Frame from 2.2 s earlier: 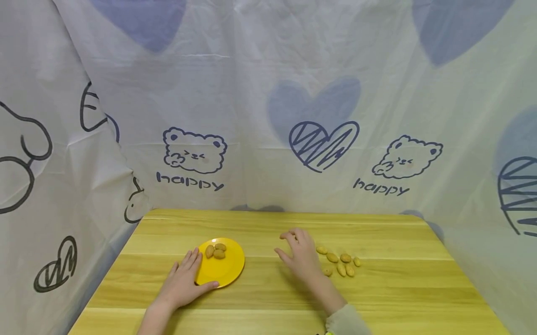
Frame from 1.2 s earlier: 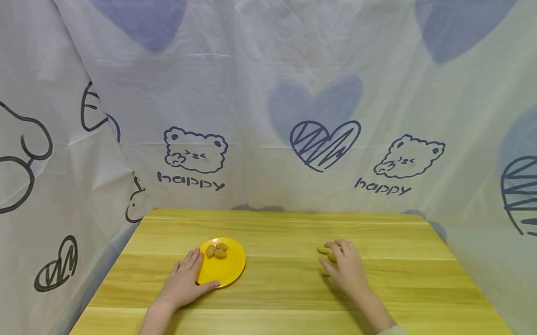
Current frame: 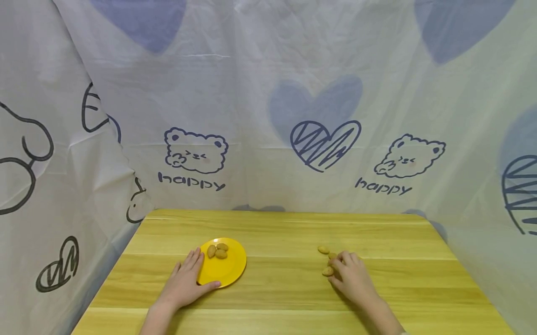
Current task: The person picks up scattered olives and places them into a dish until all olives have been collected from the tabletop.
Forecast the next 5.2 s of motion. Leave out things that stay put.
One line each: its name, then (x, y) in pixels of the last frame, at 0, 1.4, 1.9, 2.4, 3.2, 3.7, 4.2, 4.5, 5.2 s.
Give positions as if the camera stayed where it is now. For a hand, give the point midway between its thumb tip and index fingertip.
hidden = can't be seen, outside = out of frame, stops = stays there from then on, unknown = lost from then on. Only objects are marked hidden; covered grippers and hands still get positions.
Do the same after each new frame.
yellow-green olive: (328, 271) (317, 271) (304, 266) (292, 260) (269, 253) (256, 252) (246, 250) (241, 248) (236, 252)
right hand: (324, 266) (314, 266) (301, 262) (289, 256) (268, 249) (256, 249) (246, 247) (242, 246) (237, 248)

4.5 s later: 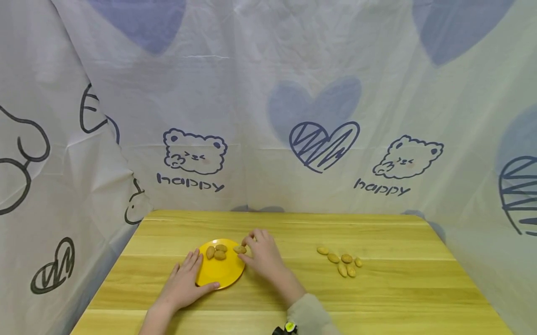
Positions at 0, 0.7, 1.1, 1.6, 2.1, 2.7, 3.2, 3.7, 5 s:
right hand: (241, 247) (236, 249) (234, 251) (233, 253) (232, 250) (238, 251) (251, 251) (266, 252) (308, 256)

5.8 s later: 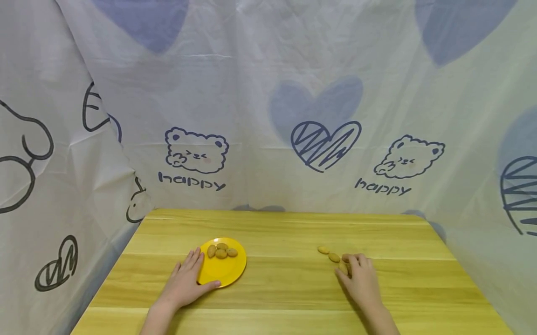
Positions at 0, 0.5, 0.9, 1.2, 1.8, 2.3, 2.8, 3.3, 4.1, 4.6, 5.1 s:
yellow-green olive: (343, 267) (343, 268) (342, 267) (341, 267) (333, 263) (323, 257) (309, 253) (293, 251) (268, 255) (254, 254) (241, 256)
right hand: (333, 260) (337, 262) (336, 263) (335, 262) (326, 257) (316, 252) (302, 248) (288, 247) (264, 250) (250, 250) (240, 251)

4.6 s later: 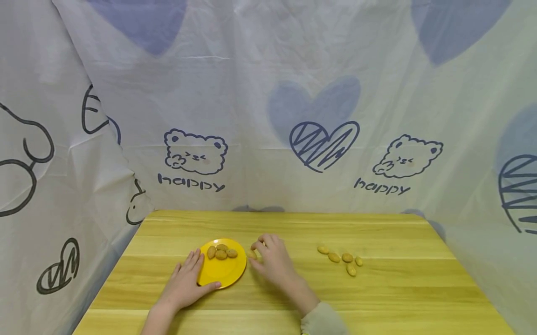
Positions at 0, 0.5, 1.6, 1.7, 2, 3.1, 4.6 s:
yellow-green olive: (253, 254) (241, 256) (229, 263) stops
right hand: (250, 250) (239, 251) (229, 256) (229, 255) (229, 255) (239, 255) (282, 254)

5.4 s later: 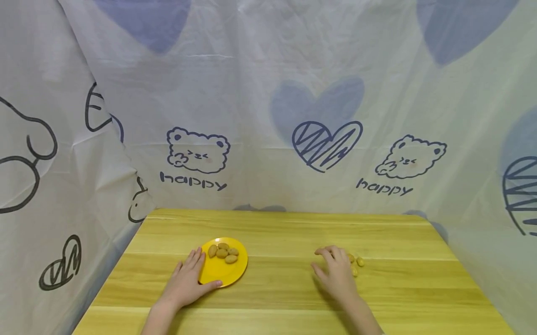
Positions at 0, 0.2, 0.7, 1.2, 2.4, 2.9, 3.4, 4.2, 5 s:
yellow-green olive: (355, 270) (355, 270) (355, 270) (355, 270) (351, 268) (348, 263) (338, 258) (317, 250) (291, 248)
right hand: (309, 255) (315, 255) (330, 259) (337, 259) (344, 261) (341, 257) (331, 253) (311, 246) (287, 244)

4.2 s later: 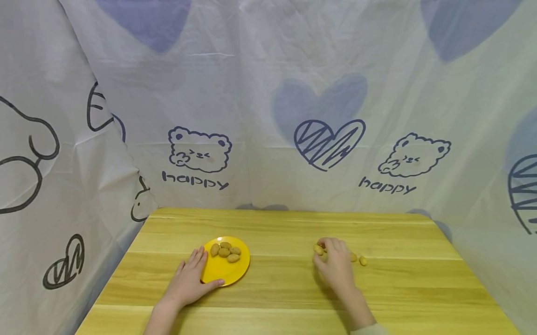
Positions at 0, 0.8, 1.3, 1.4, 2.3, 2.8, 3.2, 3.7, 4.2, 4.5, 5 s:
yellow-green olive: (319, 249) (293, 247) (275, 244) (272, 245) (248, 255) (238, 260) (229, 262) (223, 262) stops
right hand: (313, 246) (289, 243) (271, 241) (268, 241) (246, 251) (237, 255) (227, 256) (222, 256) stops

